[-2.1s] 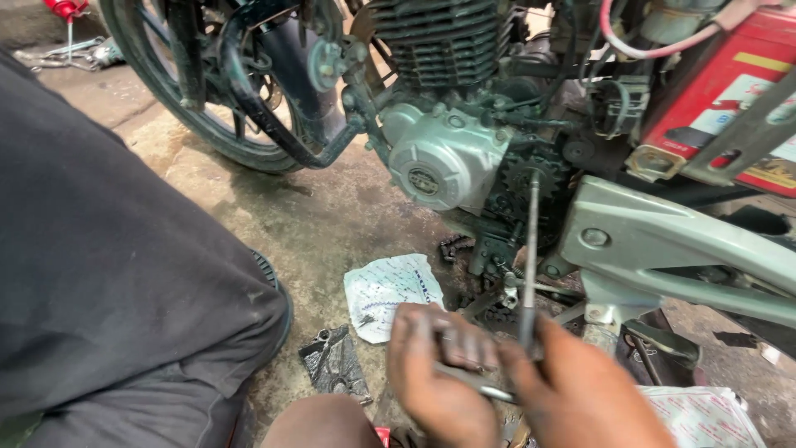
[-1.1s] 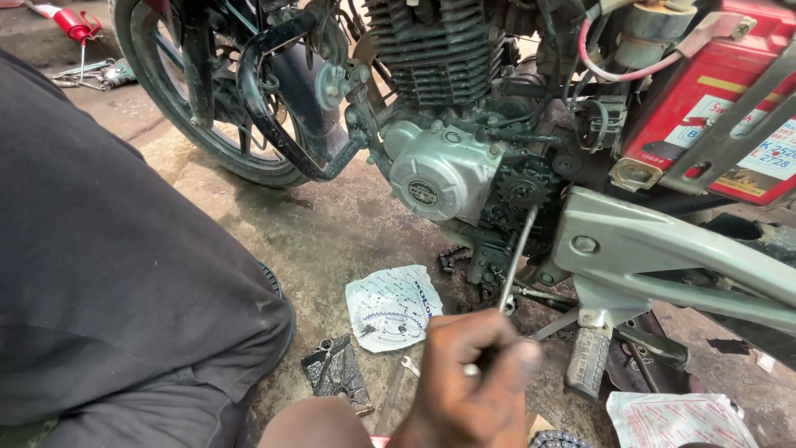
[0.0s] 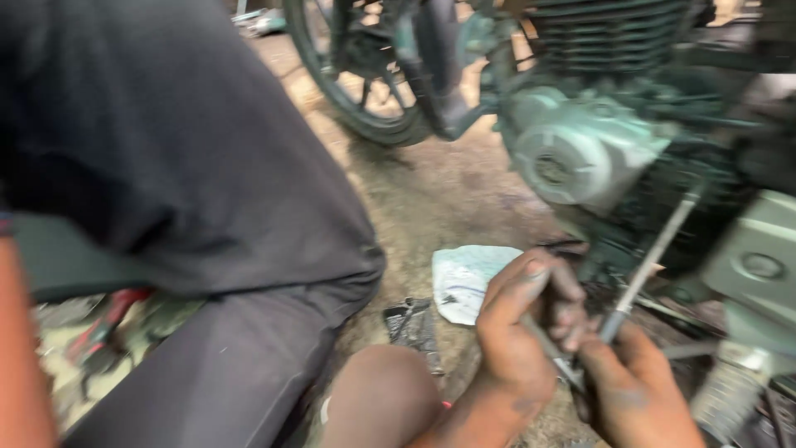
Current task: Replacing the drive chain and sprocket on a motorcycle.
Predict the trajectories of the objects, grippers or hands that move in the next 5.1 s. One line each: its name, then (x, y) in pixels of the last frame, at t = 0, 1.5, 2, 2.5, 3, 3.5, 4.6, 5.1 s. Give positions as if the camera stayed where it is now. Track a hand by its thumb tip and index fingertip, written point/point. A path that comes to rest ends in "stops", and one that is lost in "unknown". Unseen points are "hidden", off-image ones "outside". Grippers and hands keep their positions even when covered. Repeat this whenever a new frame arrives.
T-handle socket wrench: (628, 299) (610, 290) (600, 279) (603, 279) (609, 284) (577, 310) (606, 293) (550, 280)
left hand: (528, 266)/(554, 289) (537, 235)/(503, 299) (534, 221)/(504, 289) (533, 216)/(508, 291) (533, 218)/(514, 294) (489, 256)/(507, 303) (491, 272)/(506, 304) (439, 249)/(449, 274)
right hand: (578, 335)/(572, 330) (552, 330)/(540, 318) (545, 310)/(539, 312) (549, 309)/(540, 312) (554, 315)/(542, 314) (546, 330)/(536, 335) (564, 327)/(572, 331) (498, 297)/(523, 302)

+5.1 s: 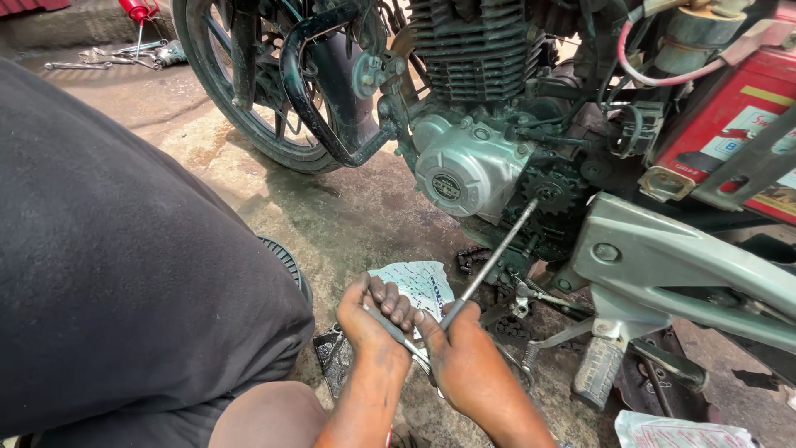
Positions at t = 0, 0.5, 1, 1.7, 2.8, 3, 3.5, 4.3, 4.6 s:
T-handle socket wrench: (469, 292) (481, 291) (478, 283) (480, 284) (482, 284) (481, 284) (494, 301) (516, 289) (534, 286)
left hand: (365, 273)/(376, 297) (373, 277)/(386, 304) (358, 269)/(376, 296) (365, 252)/(373, 302) (362, 245)/(374, 301) (363, 246)/(372, 301) (375, 252)/(389, 300) (385, 260)/(407, 309) (397, 266)/(421, 314)
right hand: (423, 314)/(449, 315) (427, 317)/(457, 323) (425, 372)/(427, 301) (438, 365)/(417, 344) (440, 365)/(420, 341) (438, 364)/(420, 340) (455, 385)/(456, 372) (473, 390)/(476, 377) (514, 400)/(505, 383)

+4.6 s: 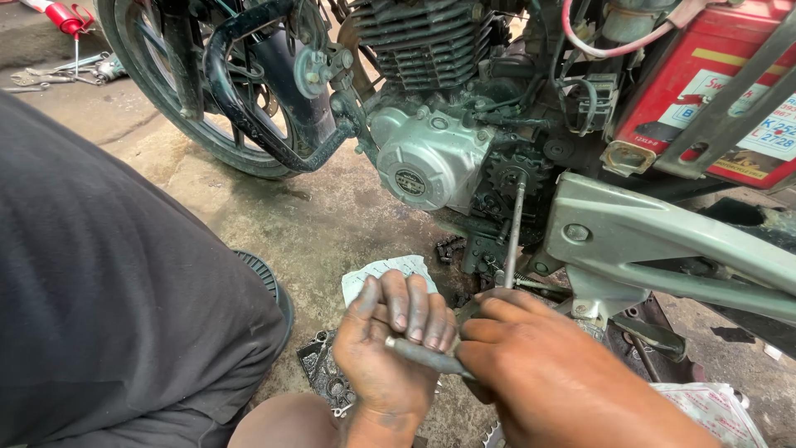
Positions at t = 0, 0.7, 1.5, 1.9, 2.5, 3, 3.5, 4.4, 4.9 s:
T-handle socket wrench: (510, 276) (483, 232) (461, 239) (471, 231) (433, 293) (440, 373) stops
dirty olive-grey rag: hidden hidden hidden hidden outside outside (450, 418) (479, 293) (463, 279)
left hand: (362, 274)/(393, 322) (339, 270)/(372, 300) (326, 250)/(361, 304) (321, 258)/(358, 308) (312, 263)/(346, 310) (313, 251)/(341, 274) (438, 268)/(419, 264) (467, 271)/(456, 202) (472, 284)/(421, 236)
right hand: (497, 398)/(488, 381) (456, 356)/(438, 327) (415, 362)/(418, 347) (411, 368)/(417, 354) (421, 394)/(424, 378) (428, 398)/(431, 376) (454, 381)/(453, 369) (481, 278)/(479, 243) (465, 296)/(455, 252)

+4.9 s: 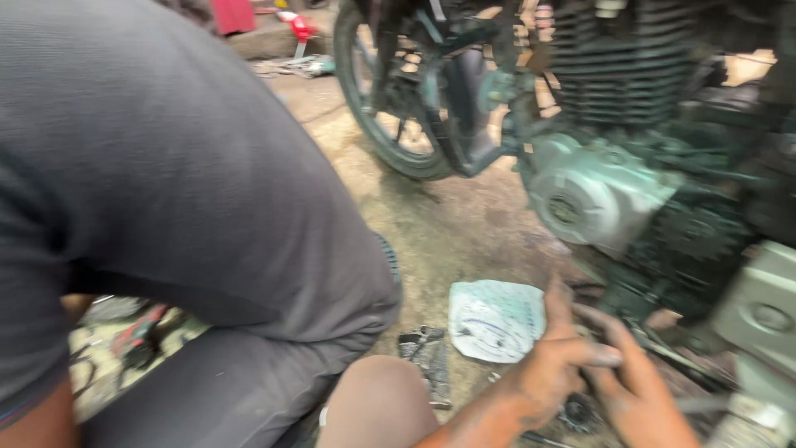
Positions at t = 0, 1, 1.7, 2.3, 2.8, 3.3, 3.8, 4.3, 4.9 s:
dirty olive-grey rag: (590, 342) (663, 255) (649, 317) (651, 322) (672, 305) (674, 278) (642, 338) (625, 359) (649, 366)
left hand: (602, 351)/(548, 286) (599, 325)/(585, 265) (581, 301)/(580, 284) (609, 303)/(609, 292) (628, 319)/(631, 306) (622, 322)/(619, 316) (602, 342)/(609, 338) (564, 306)/(626, 334) (571, 324)/(603, 306)
right hand: (582, 360)/(581, 312) (678, 261)/(683, 242) (653, 303)/(657, 299) (644, 308)/(644, 297) (669, 295)/(667, 285) (676, 251)/(675, 245) (703, 309)/(700, 298) (657, 348)/(631, 318) (660, 360)/(660, 313)

